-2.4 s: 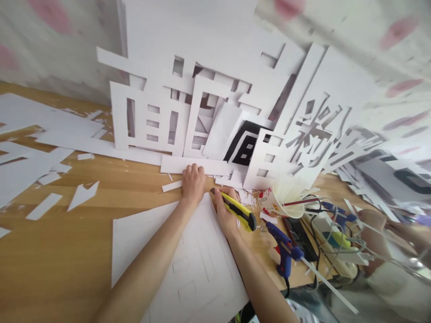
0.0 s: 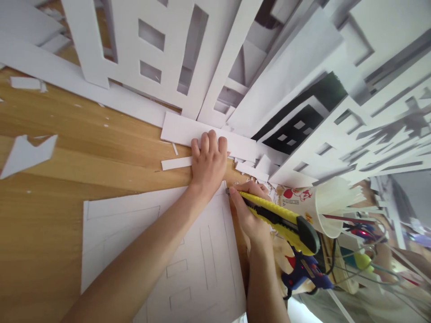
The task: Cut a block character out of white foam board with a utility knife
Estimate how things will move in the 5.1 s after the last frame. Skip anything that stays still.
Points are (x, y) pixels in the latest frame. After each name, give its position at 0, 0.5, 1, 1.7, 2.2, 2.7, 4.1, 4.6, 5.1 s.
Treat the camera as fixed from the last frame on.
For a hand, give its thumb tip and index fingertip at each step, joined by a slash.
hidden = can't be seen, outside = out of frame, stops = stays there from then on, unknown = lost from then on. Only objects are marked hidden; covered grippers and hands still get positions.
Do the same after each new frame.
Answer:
white foam board sheet with pencil outline: (172, 260) (172, 260) (172, 260) (172, 272) (187, 237) (195, 234) (187, 234) stops
yellow and black utility knife: (275, 218) (276, 231) (291, 252) (324, 297) (232, 259) (153, 227) (150, 236) (151, 238) (152, 244)
left hand: (225, 151)/(222, 144) (225, 151)/(222, 144) (230, 149)/(228, 147) (204, 187)/(186, 176) (113, 233)/(103, 208) (98, 227)/(88, 214) (99, 246)/(109, 216) (106, 248)/(110, 216) (108, 248)/(105, 216)
right hand: (232, 188)/(234, 198) (242, 195)/(242, 203) unknown

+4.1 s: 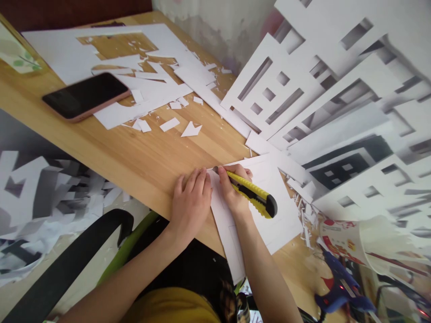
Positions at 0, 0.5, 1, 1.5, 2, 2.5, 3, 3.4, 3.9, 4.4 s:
yellow and black utility knife: (248, 189) (246, 192) (246, 195) (247, 198) (249, 202) (252, 209) (252, 212) (254, 218) (257, 228) (261, 238)
right hand: (220, 168)/(220, 172) (219, 169)/(219, 174) (218, 172)/(219, 176) (220, 175)/(220, 179) (220, 177)/(221, 181) (221, 183)/(222, 186) (223, 187)/(223, 190) (224, 191)/(225, 194) (226, 199)/(228, 202) (229, 207)/(230, 209)

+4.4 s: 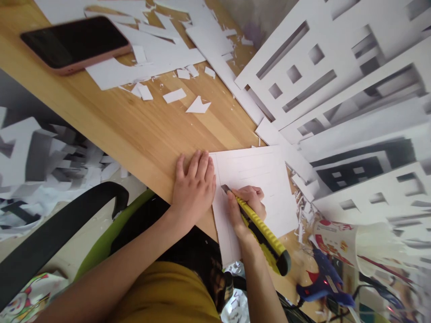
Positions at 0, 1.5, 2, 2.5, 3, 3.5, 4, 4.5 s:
yellow and black utility knife: (259, 229) (263, 241) (262, 241) (280, 245) (264, 208) (251, 178) (248, 185) (250, 192)
right hand: (229, 194)/(230, 196) (231, 202)/(233, 206) (231, 203)/(232, 206) (252, 206)/(253, 211) unknown

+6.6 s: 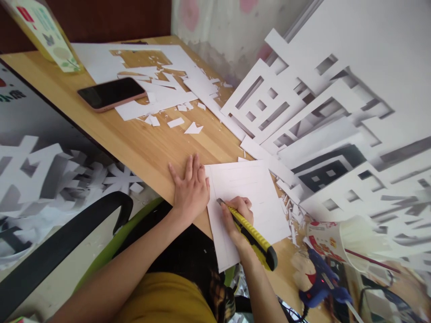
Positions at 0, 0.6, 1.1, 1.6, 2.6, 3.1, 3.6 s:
white foam board sheet with pencil outline: (246, 208) (241, 210) (274, 212) (311, 194) (322, 212) (283, 207) (248, 212)
yellow and black utility knife: (250, 232) (266, 254) (324, 313) outside outside outside hidden
left hand: (205, 177)/(203, 165) (208, 172)/(201, 168) (253, 151)/(225, 144) (290, 88)/(256, 84) (294, 113)/(273, 110) (273, 125)/(258, 122) (239, 141)/(247, 138)
right hand: (224, 205)/(225, 209) (255, 211)/(254, 215) (318, 248)/(335, 257) (363, 314)/outside outside outside unknown

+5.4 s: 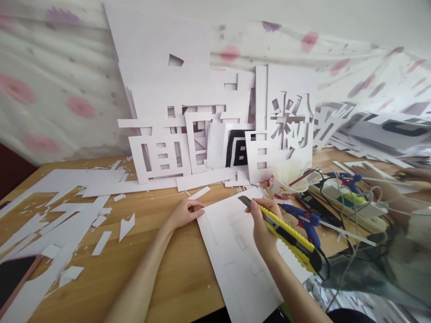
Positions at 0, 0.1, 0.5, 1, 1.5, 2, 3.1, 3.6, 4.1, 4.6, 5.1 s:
white foam board sheet with pencil outline: (248, 249) (247, 251) (252, 254) (255, 260) (247, 251) stops
yellow and black utility knife: (284, 233) (284, 242) (284, 277) (306, 268) (233, 224) (228, 224) (227, 229) stops
left hand: (206, 211)/(206, 210) (206, 211)/(205, 210) (229, 219)/(215, 194) (205, 225)/(208, 226) (204, 232)/(207, 229) (201, 230)/(204, 228) (212, 243)/(204, 227) (203, 234)/(204, 232) (200, 232)/(206, 229) (202, 228)/(203, 226) (200, 227)/(203, 226)

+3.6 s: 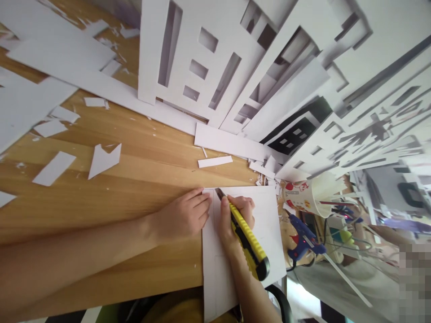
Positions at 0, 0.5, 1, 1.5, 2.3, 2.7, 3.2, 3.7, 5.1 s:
yellow and black utility knife: (245, 233) (246, 231) (247, 231) (246, 232) (249, 256) (251, 270) (252, 282) (254, 293) (257, 275)
right hand: (226, 203)/(227, 205) (222, 198)/(223, 200) (219, 197)/(221, 201) (219, 200)/(222, 203) (219, 218)/(222, 221) (220, 229)/(224, 235) (222, 240)/(225, 248) (222, 246)/(227, 257) (239, 235)/(247, 240)

